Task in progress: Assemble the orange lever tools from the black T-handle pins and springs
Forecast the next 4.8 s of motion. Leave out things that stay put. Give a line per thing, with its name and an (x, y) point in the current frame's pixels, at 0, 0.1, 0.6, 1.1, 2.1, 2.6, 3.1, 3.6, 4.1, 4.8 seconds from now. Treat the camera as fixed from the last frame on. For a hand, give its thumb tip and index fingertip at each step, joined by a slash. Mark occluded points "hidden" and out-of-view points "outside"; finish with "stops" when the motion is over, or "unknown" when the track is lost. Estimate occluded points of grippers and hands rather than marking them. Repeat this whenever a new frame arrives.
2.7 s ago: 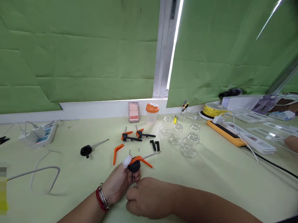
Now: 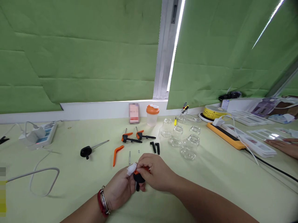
black pump head with orange lever and metal tube: (139, 177) (138, 177) (142, 176) (137, 176) (129, 159) (128, 159) (128, 159) (125, 156) (126, 157) (125, 159)
black L-shaped nozzle: (158, 147) (158, 147) (158, 147) (158, 147) (158, 144) (160, 143) (160, 141) (147, 156) (144, 162) (143, 164)
left hand: (141, 163)/(145, 174) (141, 163)/(144, 172) (143, 173)/(148, 168) (147, 182)/(150, 172) (134, 156)/(134, 157) (133, 156)/(134, 156) (132, 155)/(134, 155) (130, 154)/(131, 153) (132, 155)/(132, 153) (136, 165)/(132, 155)
right hand: (141, 169)/(138, 177) (139, 175)/(136, 178) (145, 178)/(135, 173) (142, 181)/(135, 178) (160, 146)/(159, 142) (164, 146)/(161, 142) (163, 144)/(159, 140) (150, 158)/(143, 157) (147, 164)/(140, 163) (146, 166)/(138, 165)

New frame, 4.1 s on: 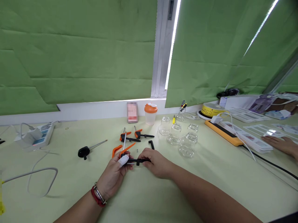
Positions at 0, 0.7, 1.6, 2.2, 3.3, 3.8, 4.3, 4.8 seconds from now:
black L-shaped nozzle: (142, 161) (140, 163) (138, 163) (134, 167) (138, 177) (137, 179) stops
left hand: (129, 154)/(130, 153) (134, 164)/(130, 155) (134, 164)/(130, 153) (130, 165)/(123, 148) (142, 184)/(131, 146) (143, 185)/(133, 146) (140, 181)/(134, 148) (143, 187)/(134, 149)
right hand: (145, 163)/(139, 162) (144, 166)/(136, 164) (141, 166)/(132, 162) (133, 170)/(130, 165) (134, 170)/(132, 168) (133, 171)/(129, 168) (132, 172)/(128, 168) (132, 173)/(130, 170)

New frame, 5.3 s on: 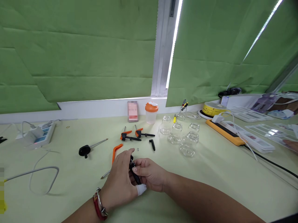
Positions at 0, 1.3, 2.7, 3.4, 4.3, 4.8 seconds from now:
black pump head with orange lever and metal tube: (130, 161) (131, 166) (131, 178) (131, 179) (132, 180) (132, 182)
black L-shaped nozzle: (136, 178) (137, 180) (127, 171) (126, 169) (128, 171) hidden
tiny metal nut: (138, 150) (138, 150) hidden (140, 157) (137, 161) (134, 170)
left hand: (140, 181)/(135, 150) (142, 185)/(138, 152) (130, 165)/(138, 163) (130, 159)/(140, 169) (131, 164)/(137, 166) (133, 169)/(138, 168)
right hand: (134, 170)/(130, 170) (132, 171)/(130, 170) (143, 154)/(138, 150) (143, 158)/(140, 160) (136, 162)/(136, 161) (134, 174)/(134, 171)

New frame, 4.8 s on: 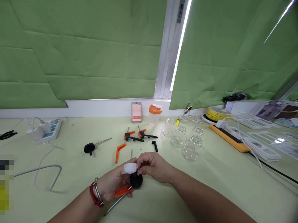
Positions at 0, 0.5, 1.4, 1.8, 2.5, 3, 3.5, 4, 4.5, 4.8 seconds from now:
right hand: (138, 173)/(138, 170) (138, 177)/(137, 172) (137, 177)/(137, 173) (137, 176)/(136, 174) (137, 181)/(137, 172) stops

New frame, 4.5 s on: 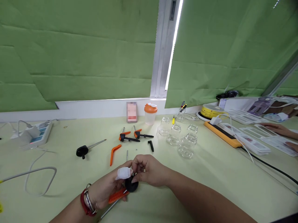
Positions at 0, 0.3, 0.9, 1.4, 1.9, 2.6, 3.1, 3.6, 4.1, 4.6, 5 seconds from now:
black pump head with orange lever and metal tube: (131, 184) (131, 183) (131, 184) (131, 184) (131, 184) (130, 184) (130, 184) (130, 184) (131, 182) (132, 180) (131, 177)
left hand: (133, 171)/(140, 169) (133, 172)/(140, 169) (133, 173)/(140, 169) (134, 173)/(141, 171) (133, 172)/(140, 171) (133, 171)/(140, 170) (131, 169)/(135, 174) (131, 168)/(138, 175) (130, 163)/(138, 178) (134, 164)/(139, 177) (138, 177)/(139, 176)
right hand: (131, 185)/(132, 174) (132, 184)/(132, 174) (133, 184)/(133, 175) (132, 184)/(133, 175) (132, 184)/(132, 176) (132, 184)/(133, 175) (132, 183)/(133, 174) (132, 183)/(133, 174) (132, 182)/(134, 173) (134, 174)/(135, 168) (138, 158)/(134, 163)

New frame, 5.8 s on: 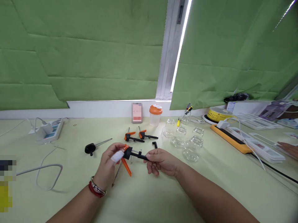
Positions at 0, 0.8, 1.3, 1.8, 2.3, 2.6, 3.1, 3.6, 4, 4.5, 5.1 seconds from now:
black pump head with orange lever and metal tube: (127, 153) (111, 134) (114, 136) stops
black L-shaped nozzle: (143, 157) (121, 136) (120, 137) (120, 138) (124, 141) stops
black pump head with metal tube: (90, 149) (90, 149) (90, 149) (90, 149) (90, 149) (91, 148) (91, 146) (87, 143) (115, 146) (130, 163) (131, 161)
orange angled lever: (119, 152) (119, 152) (119, 152) (119, 152) (119, 152) (116, 174) (112, 166) (134, 175) (152, 150) (158, 146) (154, 150)
assembled black pump head with orange lever: (128, 136) hidden hidden (133, 137) stops
left hand: (124, 151)/(125, 146) (122, 154)/(122, 153) (122, 154)/(123, 153) (122, 154)/(123, 153) (121, 153)/(122, 153) (104, 145)/(103, 141) (97, 147)/(94, 142) (93, 140)/(87, 136) (118, 144)/(120, 136) (134, 162)/(140, 156) (135, 163)/(138, 153)
right hand: (146, 155)/(145, 162) (127, 137)/(125, 134) (127, 137)/(124, 135) (125, 139)/(125, 137) (125, 140)/(125, 141) (120, 150)/(121, 150) (121, 188)/(115, 181) (140, 174)/(140, 170) (152, 151)/(151, 153) (160, 142)/(154, 150) (155, 149)/(154, 157)

